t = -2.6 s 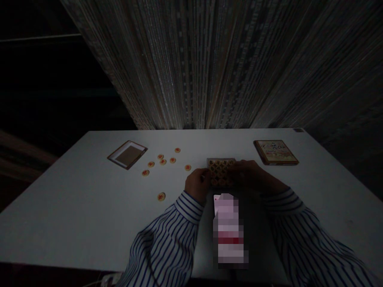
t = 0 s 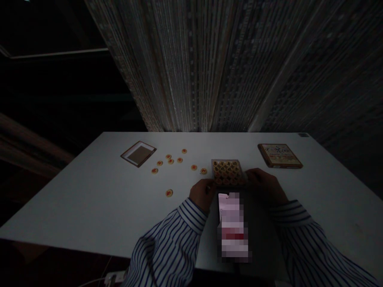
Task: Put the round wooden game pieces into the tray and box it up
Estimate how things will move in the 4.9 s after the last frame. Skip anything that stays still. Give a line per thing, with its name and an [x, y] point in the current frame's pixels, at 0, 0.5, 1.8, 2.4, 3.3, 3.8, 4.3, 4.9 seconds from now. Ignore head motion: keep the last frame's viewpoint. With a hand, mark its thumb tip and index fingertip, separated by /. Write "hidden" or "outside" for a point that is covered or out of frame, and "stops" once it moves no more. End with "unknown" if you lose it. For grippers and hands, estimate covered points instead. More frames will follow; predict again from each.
round wooden game piece with red character: [169, 192] [169, 192] hidden [170, 193] [173, 189] [184, 186] [193, 185] [204, 182]
left hand: [213, 186]/[214, 182] [211, 186]/[213, 184] [170, 199]/[168, 193] [170, 196]/[168, 190] [174, 193]/[172, 187] [185, 190]/[183, 184] [193, 188]/[191, 182] [204, 186]/[204, 179]
right hand: [248, 174]/[246, 175] [249, 173]/[246, 174] [202, 190]/[199, 187] [194, 196]/[191, 192] [200, 193]/[197, 188] [211, 189]/[207, 184] [223, 187]/[215, 186] [233, 179]/[229, 178]

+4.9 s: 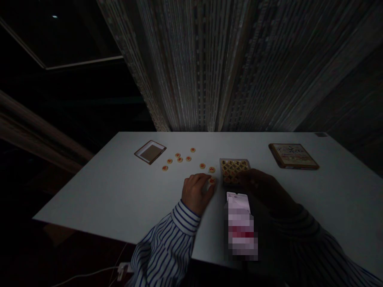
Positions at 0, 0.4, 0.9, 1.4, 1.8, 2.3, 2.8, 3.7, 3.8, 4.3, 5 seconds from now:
round wooden game piece with red character: [212, 180] [217, 180] [223, 178] hidden hidden hidden hidden hidden hidden hidden hidden
left hand: [212, 184]/[211, 177] [217, 184]/[217, 177] [223, 184]/[222, 178] [229, 178]/[230, 173] [231, 180]/[233, 175] [235, 183]/[236, 176] [235, 185]/[236, 177] [235, 183]/[236, 177] [235, 183]/[235, 177] [234, 179]/[236, 177] [234, 179]/[236, 177]

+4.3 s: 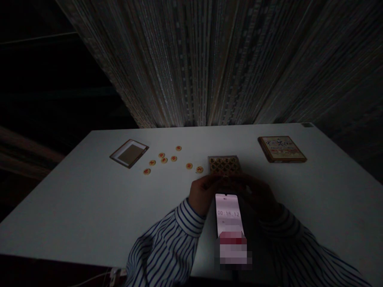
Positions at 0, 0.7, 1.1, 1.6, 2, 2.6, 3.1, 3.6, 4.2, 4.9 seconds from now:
left hand: [223, 181]/[225, 178] [223, 182]/[225, 178] [221, 181]/[226, 180] [223, 181]/[225, 180] [220, 180]/[222, 179] [209, 175]/[211, 173] [210, 179]/[210, 175] stops
right hand: [232, 184]/[227, 178] [229, 185]/[226, 179] [227, 185]/[225, 179] [229, 188]/[224, 179] [230, 187]/[226, 181] [244, 175]/[241, 169] [241, 171]/[240, 166] [238, 172]/[237, 169] stops

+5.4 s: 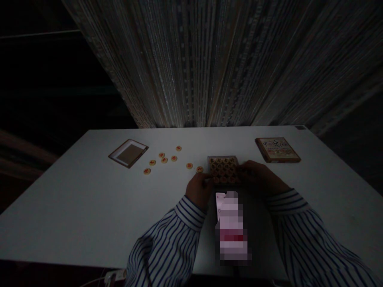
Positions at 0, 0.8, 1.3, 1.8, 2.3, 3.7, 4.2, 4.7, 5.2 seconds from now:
left hand: [211, 180]/[212, 177] [212, 180]/[211, 177] [212, 180]/[212, 177] [215, 181]/[212, 175] [215, 184]/[215, 174] [210, 177]/[209, 173] [192, 175]/[193, 173] [165, 172]/[164, 169] [157, 173]/[155, 167]
right hand: [238, 173]/[235, 171] [239, 174]/[235, 171] [239, 173]/[235, 171] [243, 171]/[238, 165] [241, 171]/[237, 165] [246, 164]/[244, 167] [245, 158]/[242, 159] [221, 152]/[218, 151] [195, 157]/[194, 156]

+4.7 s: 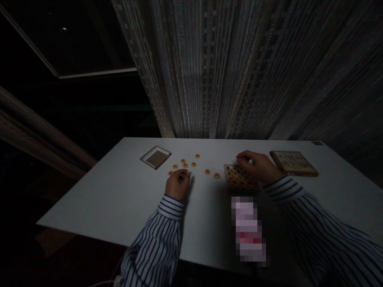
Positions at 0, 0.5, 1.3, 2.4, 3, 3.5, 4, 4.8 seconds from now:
round wooden game piece with red character: [185, 165] [185, 165] [186, 165] [190, 162] [196, 163] [203, 164] [211, 166] [222, 171]
left hand: [189, 175]/[187, 172] [181, 175]/[179, 170] [186, 168]/[184, 164] [191, 165]/[188, 159] [197, 166]/[195, 161] [205, 167]/[202, 160] [213, 169]/[210, 162] [224, 174]/[221, 166]
right hand: [239, 160]/[236, 160] [215, 164]/[213, 163] [203, 167]/[201, 165] [210, 167]/[208, 164] [219, 166]/[217, 163] [229, 169]/[226, 167] [235, 172]/[232, 169] [247, 173]/[244, 171]

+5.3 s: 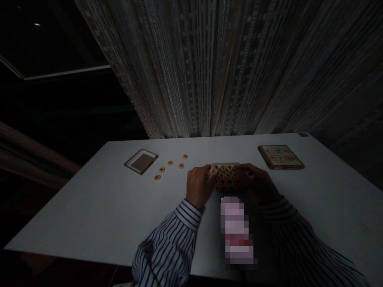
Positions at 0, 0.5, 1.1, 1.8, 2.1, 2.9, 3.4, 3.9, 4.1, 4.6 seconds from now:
round wooden game piece with red character: [214, 171] [219, 170] hidden hidden hidden hidden hidden [237, 171] [239, 169] [242, 167]
left hand: [214, 176]/[211, 167] [220, 176]/[217, 166] [225, 180]/[224, 172] [219, 177]/[221, 172] [221, 177]/[225, 175] [220, 176]/[224, 176] [213, 174]/[214, 173] [215, 180]/[215, 177] stops
right hand: [238, 171]/[236, 169] [240, 172]/[237, 171] [233, 175]/[231, 174] [232, 175]/[231, 177] [232, 177]/[229, 178] [226, 182]/[223, 178] [232, 177]/[230, 173] [239, 176]/[236, 168] [241, 174]/[239, 166] [243, 171]/[240, 166]

